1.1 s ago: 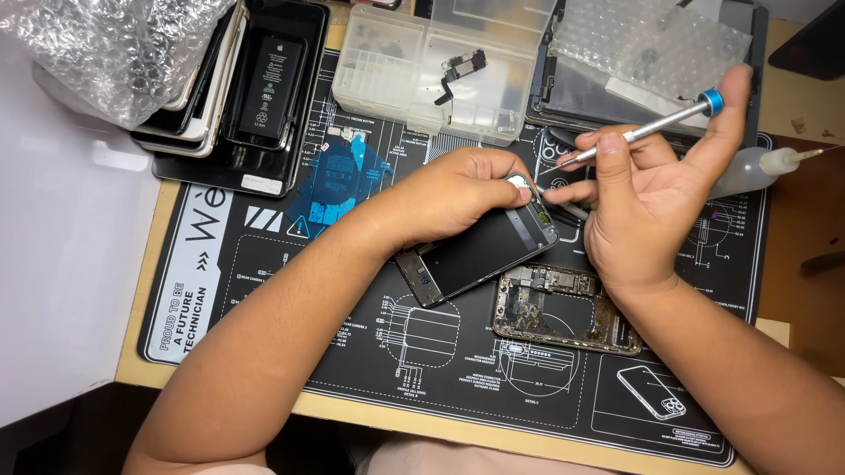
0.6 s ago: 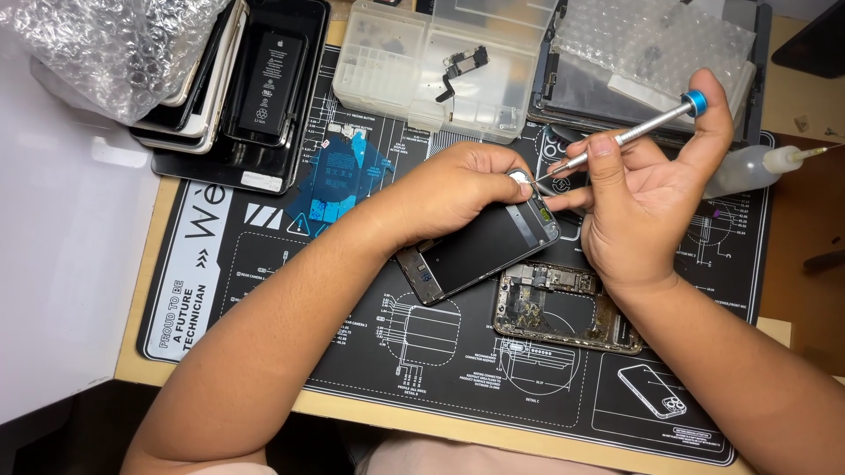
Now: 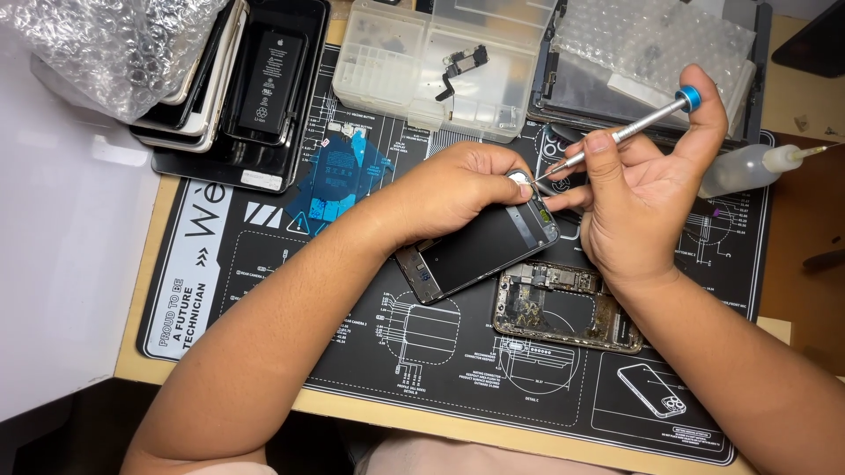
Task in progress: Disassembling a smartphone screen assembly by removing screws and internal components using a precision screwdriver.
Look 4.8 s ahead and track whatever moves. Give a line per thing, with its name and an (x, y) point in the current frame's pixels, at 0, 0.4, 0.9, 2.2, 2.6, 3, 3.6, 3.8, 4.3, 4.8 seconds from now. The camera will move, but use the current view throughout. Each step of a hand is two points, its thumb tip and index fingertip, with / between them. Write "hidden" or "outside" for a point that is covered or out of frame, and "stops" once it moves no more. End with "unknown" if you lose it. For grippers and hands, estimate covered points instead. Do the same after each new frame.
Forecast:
silver precision screwdriver with blue cap: (618, 136) (612, 138) (608, 136) (607, 138) (605, 139) (606, 140) (611, 138) (619, 135) (611, 135) (645, 151)
left hand: (526, 192)/(526, 203) (528, 193)/(526, 204) (526, 192)/(530, 203) (530, 193)/(524, 208) (528, 198)/(524, 208) (531, 197)/(524, 207) (532, 197)/(524, 210) (530, 199)/(521, 211) (543, 195)/(527, 192) (535, 175)/(523, 183)
right hand: (591, 129)/(683, 79) (583, 127)/(662, 86) (589, 135)/(663, 77) (584, 135)/(665, 79) (599, 143)/(667, 79) (594, 149)/(667, 78) (596, 143)/(674, 79) (602, 133)/(691, 76) (584, 135)/(680, 77) (638, 155)/(693, 78)

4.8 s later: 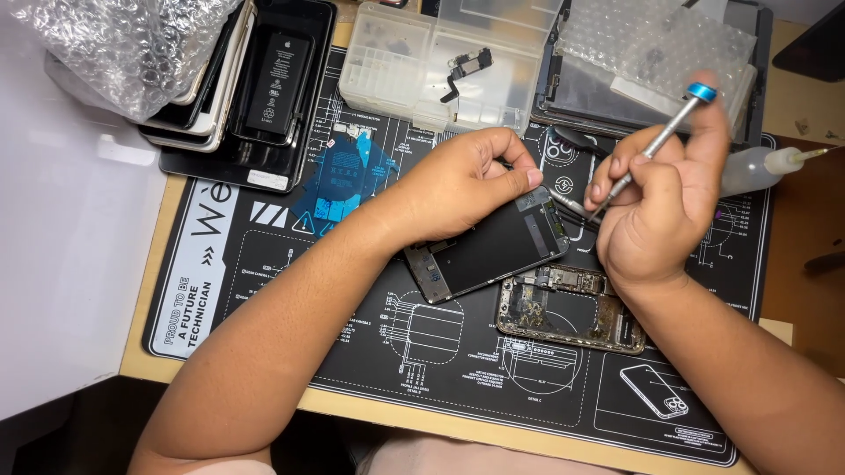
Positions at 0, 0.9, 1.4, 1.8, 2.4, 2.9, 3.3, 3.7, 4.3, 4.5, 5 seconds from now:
smartphone screen assembly: (487, 245) (510, 213) (517, 220) (515, 220) (544, 147) (523, 136) (516, 144) (515, 91) (460, 90) (436, 78) (441, 99)
silver precision screwdriver with blue cap: (648, 153) (628, 163) (631, 162) (629, 161) (666, 149) (638, 186) (636, 181) (620, 193) (592, 162) (568, 168) (561, 206)
left hand: (539, 176)/(528, 184) (491, 116)/(494, 125) (415, 156)/(411, 163) (415, 163)/(417, 163) (458, 60)/(422, 134) (494, 145)/(467, 120) (475, 155)/(466, 128) (536, 121)/(533, 87) (459, 119)/(461, 71) (446, 122)/(439, 62) (446, 145)/(450, 109)
right hand: (641, 156)/(696, 81) (596, 160)/(582, 177) (601, 160)/(588, 174) (599, 158)/(588, 175) (646, 134)/(631, 150) (611, 176)/(609, 164) (609, 168)/(603, 165) (571, 177)/(584, 181) (599, 151)/(585, 154) (568, 167)/(570, 161) (530, 199)/(524, 186)

